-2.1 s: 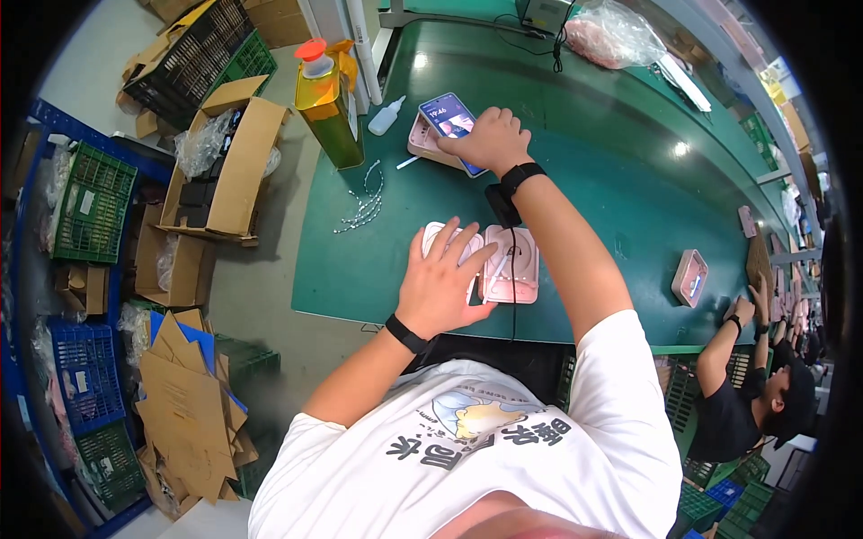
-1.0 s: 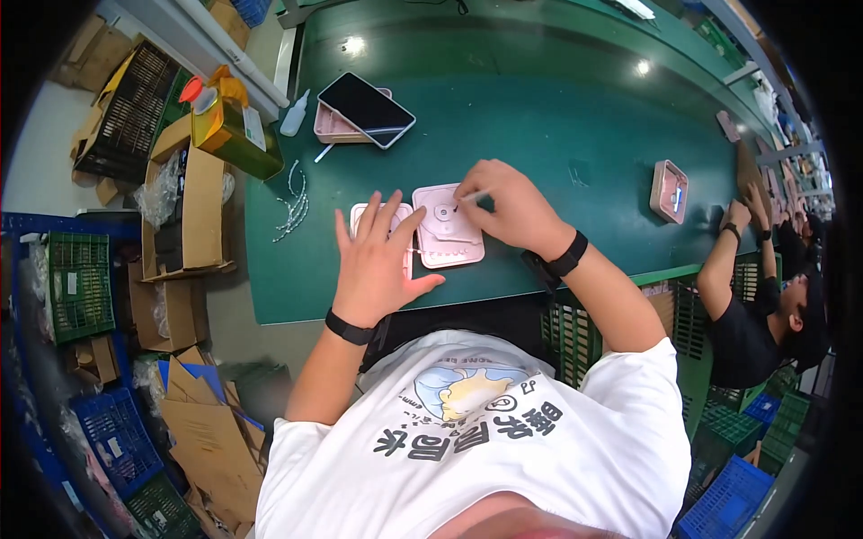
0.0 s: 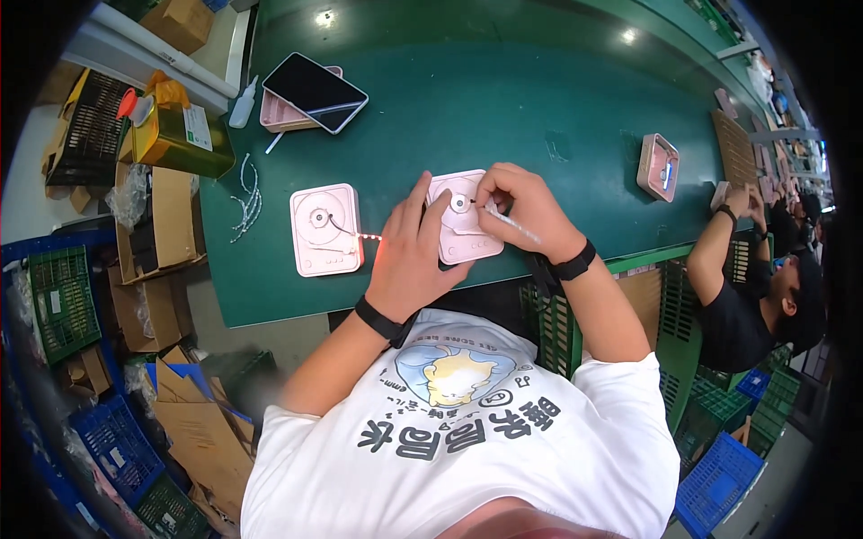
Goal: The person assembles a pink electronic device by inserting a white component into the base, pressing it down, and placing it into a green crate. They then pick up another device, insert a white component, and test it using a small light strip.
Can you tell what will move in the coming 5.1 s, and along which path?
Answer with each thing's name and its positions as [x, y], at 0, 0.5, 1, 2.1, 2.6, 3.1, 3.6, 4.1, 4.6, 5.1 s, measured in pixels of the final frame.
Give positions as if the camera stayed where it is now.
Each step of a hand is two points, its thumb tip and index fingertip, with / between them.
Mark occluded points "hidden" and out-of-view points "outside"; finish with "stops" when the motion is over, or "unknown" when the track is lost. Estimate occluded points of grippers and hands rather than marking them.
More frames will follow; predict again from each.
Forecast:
left hand: [464, 261]/[452, 195] [460, 265]/[450, 196] [461, 267]/[449, 196] [482, 202]/[472, 183] [463, 182]/[453, 182] [446, 190]/[439, 181] [438, 188]/[427, 187] [441, 217]/[428, 214] [460, 255]/[450, 213] [454, 262]/[446, 196]
right hand: [481, 209]/[485, 202] [484, 215]/[485, 205] [484, 211]/[486, 199] [479, 203]/[483, 174] [472, 198]/[479, 171] [490, 208]/[469, 184] [499, 206]/[468, 187] [487, 212]/[460, 190] [473, 210]/[457, 191] [468, 216]/[471, 205]

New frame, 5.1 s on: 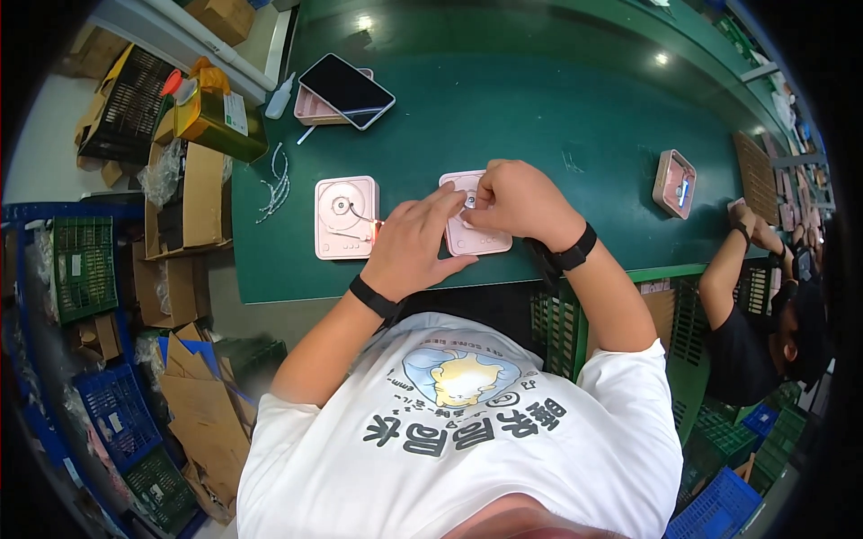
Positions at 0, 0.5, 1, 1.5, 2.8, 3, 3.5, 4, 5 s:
pink square device with wired LED strip: [473, 214] [477, 214] [455, 224] [450, 214] [445, 211] [447, 212] [437, 211] [424, 211] [686, 162]
pink square device with wired LED strip: [345, 217] [345, 217] [345, 217] [345, 217] [345, 217] [345, 217] [345, 217] [359, 213] [383, 207]
left hand: [465, 260]/[460, 195] [463, 255]/[468, 205] [445, 252]/[452, 202] [434, 231]/[445, 202] [427, 240]/[436, 179] [427, 242]/[435, 176] [412, 218]/[410, 170] [352, 190]/[365, 168] [388, 248]/[361, 161]
right hand: [482, 216]/[486, 206] [486, 208]/[491, 193] [443, 210]/[454, 195] [462, 215]/[472, 205] [451, 210]/[450, 206] [446, 211]/[448, 205] [427, 221]/[428, 140] [416, 226]/[406, 164] [466, 201]/[474, 197]

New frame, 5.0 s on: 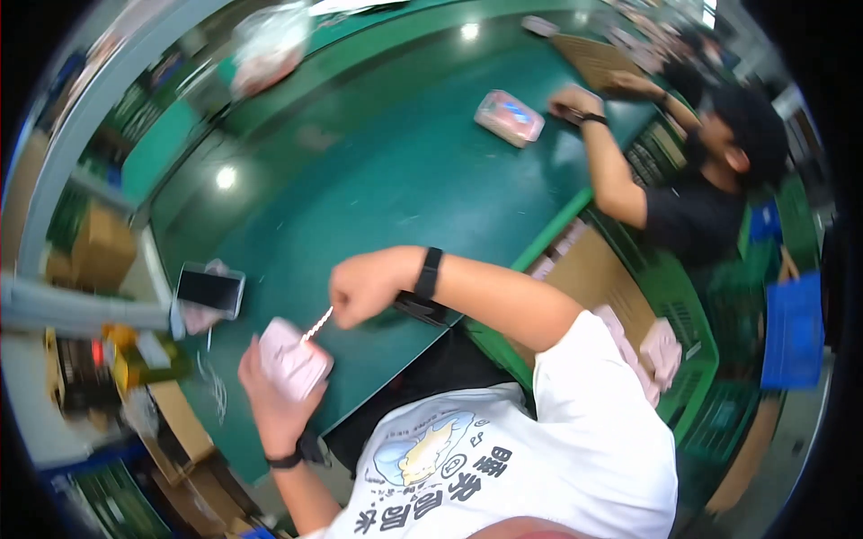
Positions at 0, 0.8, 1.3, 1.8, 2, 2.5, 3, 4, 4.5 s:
pink square device with wired LED strip: [293, 360] [315, 347] stops
left hand: [320, 386]/[254, 338] [362, 370]/[296, 330] [362, 367]/[303, 329] [362, 367]/[304, 329] [361, 369]/[303, 330] [349, 372]/[294, 331] [321, 369]/[288, 329] [243, 521]/[225, 524] outside
right hand: [345, 315]/[354, 305] [334, 325]/[332, 318] [324, 319]/[318, 307] [326, 322]/[319, 315] [325, 329]/[317, 321] [313, 335]/[312, 327] [313, 332]/[310, 332] stops

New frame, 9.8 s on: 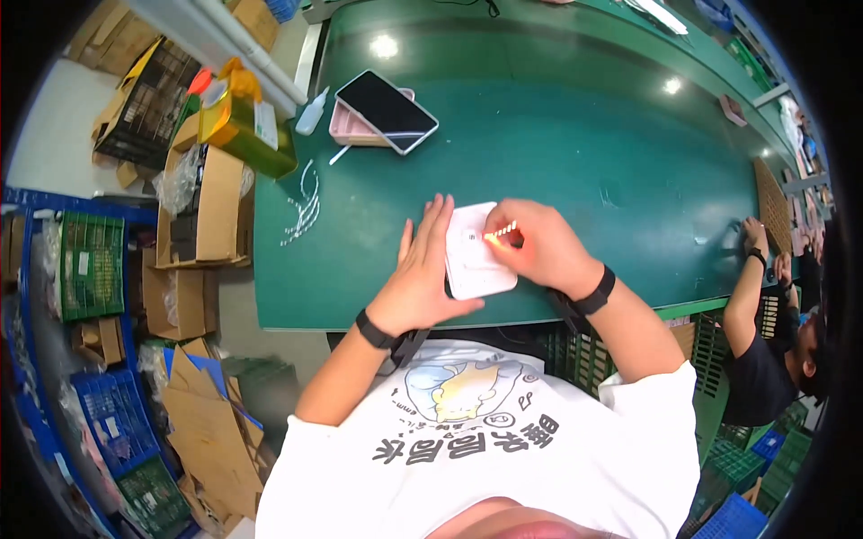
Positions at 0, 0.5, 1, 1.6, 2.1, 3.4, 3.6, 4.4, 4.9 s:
left hand: [478, 305]/[446, 203] [490, 236]/[483, 220] [470, 219]/[459, 213] [452, 240]/[439, 234] [464, 264]/[453, 250] [466, 297]/[476, 248] [464, 295]/[476, 251] [463, 287]/[471, 252] [468, 262]/[466, 257]
right hand: [496, 244]/[497, 233] [491, 236]/[493, 210] [484, 236]/[486, 213] [505, 246]/[484, 224] [494, 253]/[474, 237] [498, 257]/[500, 242] [496, 252]/[502, 239] [497, 258]/[504, 239] [497, 263]/[505, 244]

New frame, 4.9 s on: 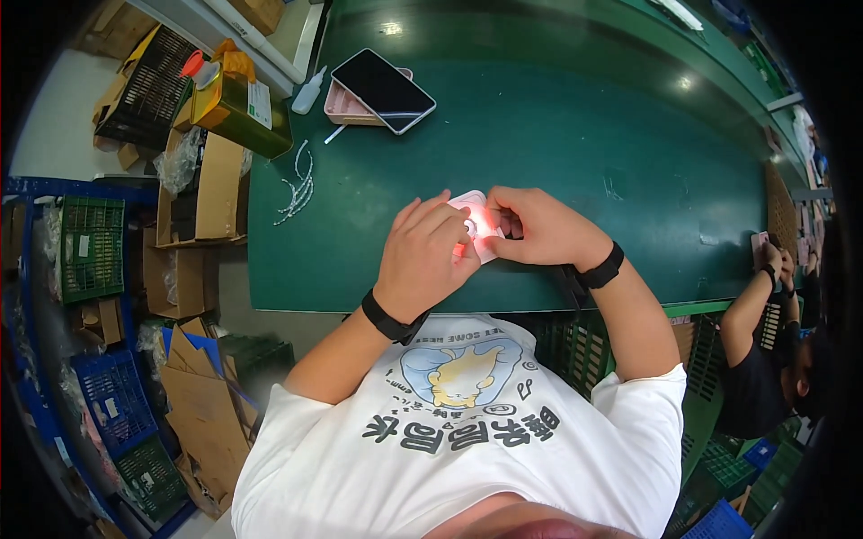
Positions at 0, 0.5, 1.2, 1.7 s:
pink square device with wired LED strip: [469, 233] [465, 232] [625, 166] [739, 211]
left hand: [464, 243]/[461, 238] [465, 243]/[464, 197] [431, 211]/[453, 218] [436, 254]/[423, 276]
right hand: [493, 245]/[502, 227] [497, 242]/[504, 219] [611, 180]/[647, 161] [769, 249]/[774, 234]

